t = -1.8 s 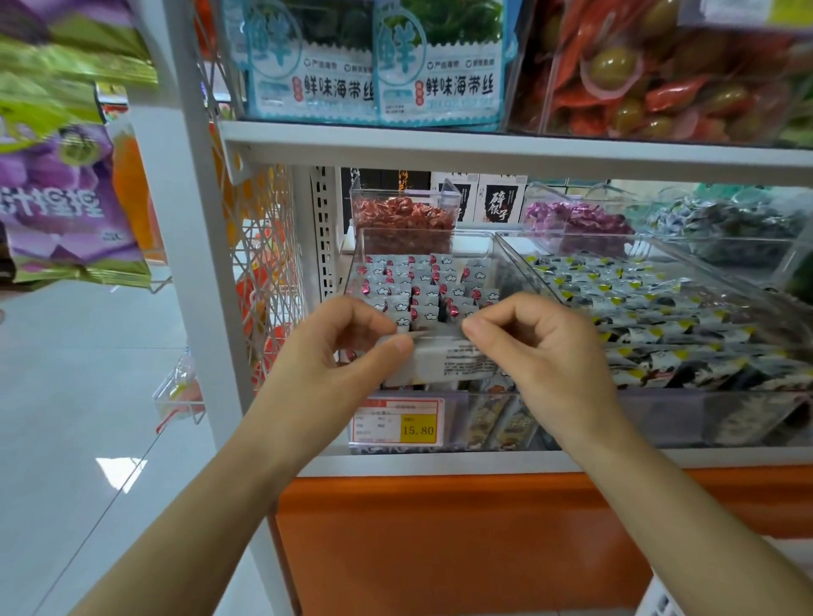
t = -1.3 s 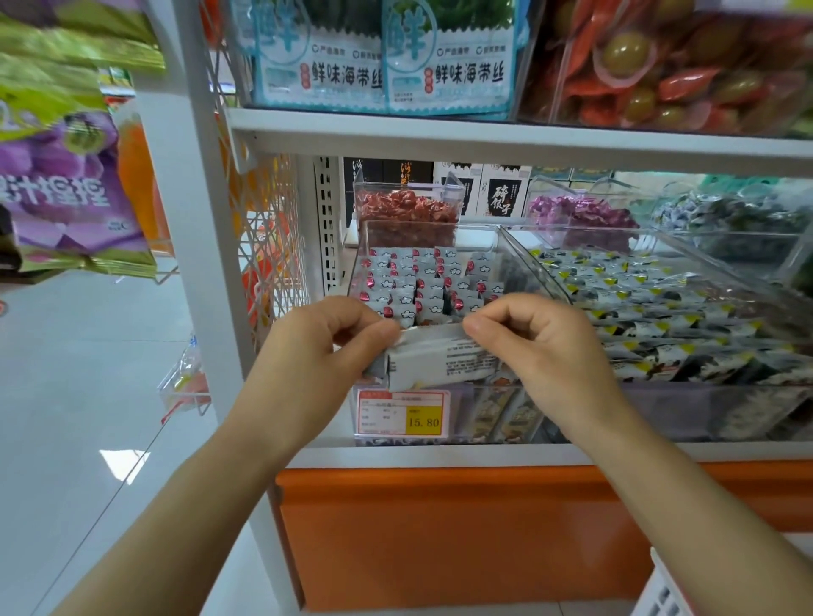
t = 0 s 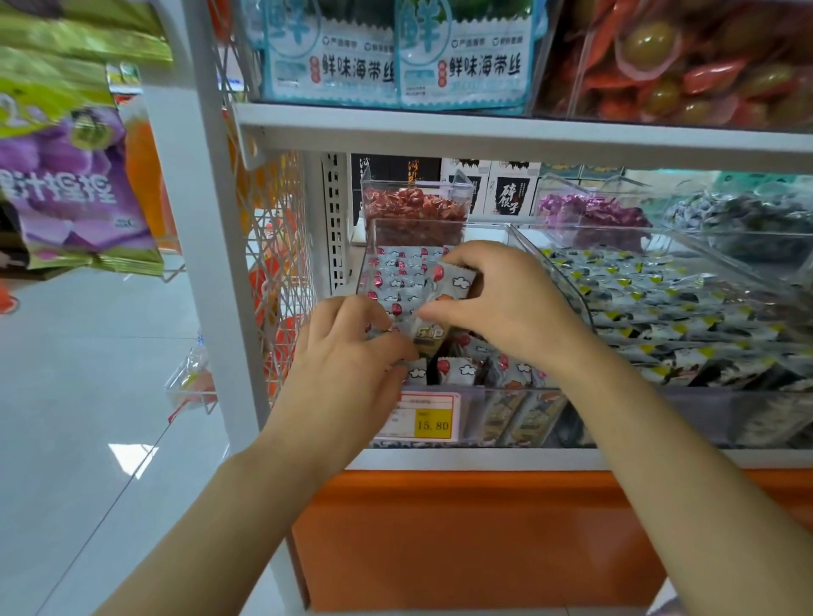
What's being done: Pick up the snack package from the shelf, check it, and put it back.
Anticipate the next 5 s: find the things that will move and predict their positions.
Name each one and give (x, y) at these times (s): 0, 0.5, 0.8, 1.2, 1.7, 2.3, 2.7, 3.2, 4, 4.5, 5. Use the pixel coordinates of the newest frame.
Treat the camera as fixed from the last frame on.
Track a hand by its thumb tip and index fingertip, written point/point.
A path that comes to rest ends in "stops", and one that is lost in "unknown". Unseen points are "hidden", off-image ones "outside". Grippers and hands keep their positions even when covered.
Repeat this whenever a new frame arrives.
small white and yellow snack bar packet: hidden hidden hidden (441, 279) (449, 317) (450, 317) (454, 320) (456, 337) (453, 361) (445, 318) (436, 299)
left hand: (399, 365)/(410, 350) (373, 353)/(382, 330) (370, 345)/(382, 323) (370, 319)/(375, 292) (394, 317)/(393, 299) (377, 309)/(391, 296) (388, 308)/(409, 303) (408, 332)/(419, 291) (410, 328)/(407, 353) (397, 314)/(404, 296) (419, 359)/(392, 298)
right hand: (410, 298)/(432, 244) (395, 324)/(420, 347) (395, 309)/(399, 307) (475, 234)/(475, 241) (523, 320)/(506, 309) (523, 322)/(518, 318) (521, 307)/(521, 313) (496, 322)/(485, 312) (487, 322)/(481, 340) (472, 340)/(479, 284) (421, 287)/(439, 263)

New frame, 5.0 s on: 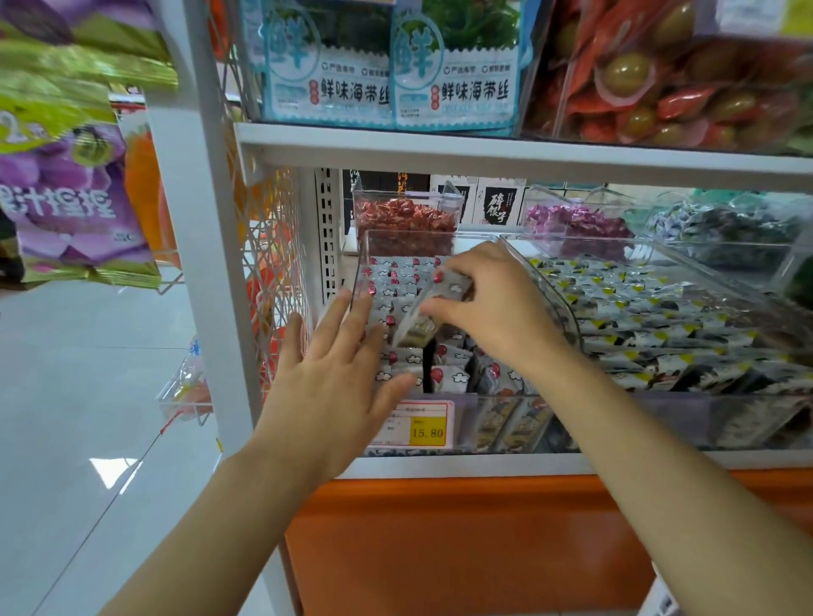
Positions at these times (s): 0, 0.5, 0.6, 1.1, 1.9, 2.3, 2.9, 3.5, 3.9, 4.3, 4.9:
small white and yellow snack bar packet: hidden hidden hidden (442, 273) (462, 333) (458, 326) (457, 339) (472, 364) (459, 378) (465, 355) (425, 287)
left hand: (414, 368)/(387, 308) (409, 369)/(383, 303) (409, 369)/(383, 303) (390, 330)/(384, 288) (406, 328)/(407, 335) (394, 334)/(405, 321) (409, 342)/(420, 309) (433, 351)/(438, 337) (415, 346)/(415, 374) (442, 370)/(438, 331) (406, 353)/(364, 271)
right hand: (415, 297)/(432, 274) (423, 280)/(403, 284) (413, 282)/(401, 282) (474, 236)/(476, 241) (527, 334)/(521, 334) (529, 324)/(529, 331) (511, 335)/(502, 330) (500, 336)/(498, 359) (492, 342)/(484, 365) (507, 323)/(490, 333) (430, 265)/(436, 261)

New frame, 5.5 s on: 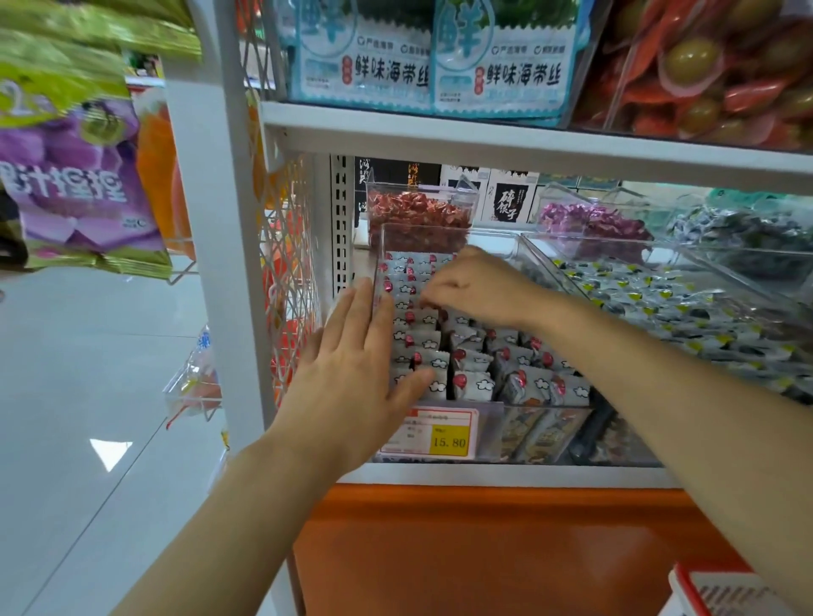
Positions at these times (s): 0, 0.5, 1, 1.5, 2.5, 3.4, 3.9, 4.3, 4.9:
small white and yellow snack bar packet: hidden (431, 282) (497, 330) (487, 338) (480, 341) (484, 335) (483, 345) (489, 351) (497, 382)
left hand: (431, 356)/(384, 270) (429, 348)/(388, 269) (451, 337)/(437, 285) (409, 320)/(430, 353) (403, 308)/(410, 356) (413, 324)/(425, 321) (432, 350)/(436, 289) (465, 372)/(467, 321) (455, 356)/(467, 349)
right hand: (422, 286)/(431, 307) (424, 255)/(426, 262) (570, 307)/(562, 312) (561, 339)/(560, 345) (552, 349)/(528, 325) (552, 348)/(538, 342) (539, 342)/(541, 321) (529, 345)/(531, 327) (522, 345)/(527, 363)

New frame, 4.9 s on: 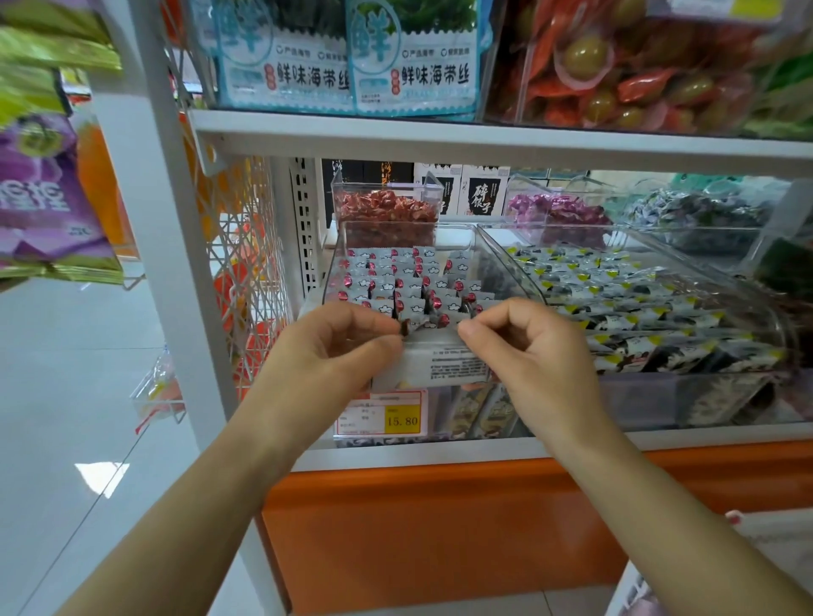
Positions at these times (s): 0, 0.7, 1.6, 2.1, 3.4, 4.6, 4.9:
small white and yellow snack bar packet: (434, 359) (429, 319) hidden hidden hidden hidden hidden
small white and yellow snack bar packet: hidden hidden hidden (384, 266) (427, 315) (438, 344) (444, 356)
left hand: (395, 337)/(406, 331) (402, 318)/(383, 265) (386, 330)/(350, 262) (385, 327)/(351, 264) (359, 305)/(367, 309) (398, 346)/(407, 287) (413, 346)/(410, 326)
right hand: (458, 324)/(460, 339) (467, 305)/(464, 285) (385, 268)/(379, 283) (381, 246)/(388, 253) (495, 309)/(503, 318) (470, 323)/(465, 319) (470, 320)/(467, 333)

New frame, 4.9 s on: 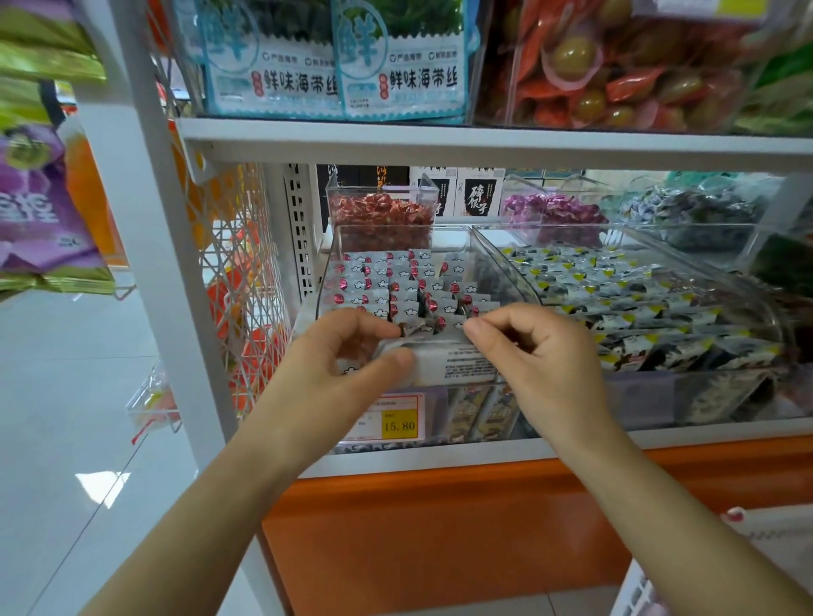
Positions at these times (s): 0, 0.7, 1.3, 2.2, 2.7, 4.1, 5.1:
small white and yellow snack bar packet: (440, 359) (436, 350) (435, 263) hidden hidden hidden hidden
small white and yellow snack bar packet: hidden hidden hidden (381, 263) (390, 234) (429, 324) (438, 328)
left hand: (408, 350)/(405, 330) (389, 322)/(407, 328) (379, 309)/(344, 242) (380, 332)/(347, 272) (376, 326)/(343, 270) (361, 321)/(366, 296) (371, 331)/(386, 335)
right hand: (464, 323)/(461, 336) (471, 318)/(466, 345) (445, 249)/(460, 240) (373, 248)/(371, 251) (416, 200)/(415, 202) (502, 315)/(502, 318) (496, 304)/(506, 327)

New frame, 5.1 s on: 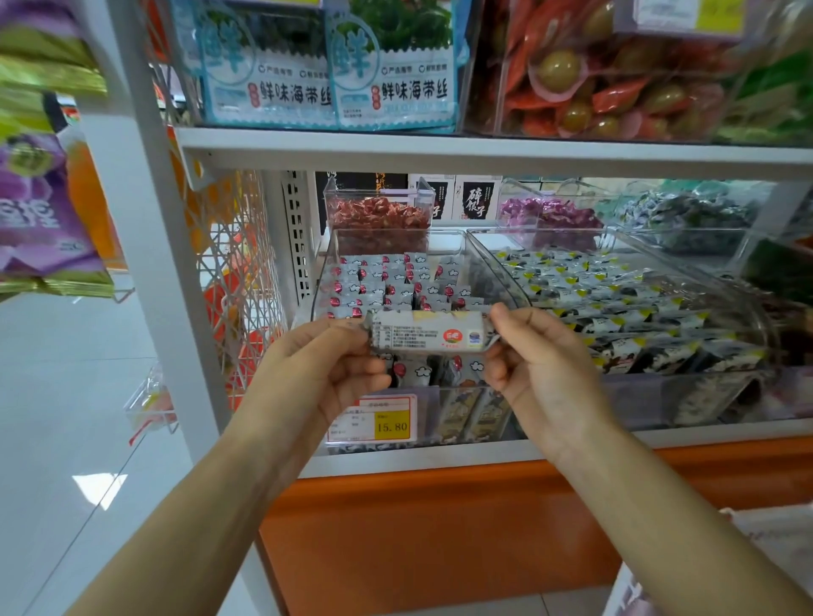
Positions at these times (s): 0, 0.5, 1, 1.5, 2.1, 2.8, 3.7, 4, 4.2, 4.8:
small white and yellow snack bar packet: (429, 331) (428, 328) (421, 334) (432, 350) (411, 358) (400, 231) hidden hidden hidden hidden
small white and yellow snack bar packet: hidden hidden hidden hidden hidden hidden hidden (375, 255) (394, 229) (430, 342)
left hand: (364, 334)/(378, 338) (354, 325)/(374, 328) (368, 340)/(383, 308) (382, 349)/(394, 315) (365, 326)/(366, 359) (372, 320)/(344, 267) (378, 329)/(355, 283) (376, 328)/(355, 285) (368, 324)/(350, 274) (359, 339)/(380, 351)
right hand: (486, 308)/(495, 331) (490, 313)/(488, 332) (470, 319)/(464, 304) (463, 326)/(460, 331) (446, 335)/(438, 328) (405, 215)/(415, 208) (367, 260)/(368, 260) (366, 230)/(368, 233) (423, 195)/(419, 201) (489, 319)/(479, 324)

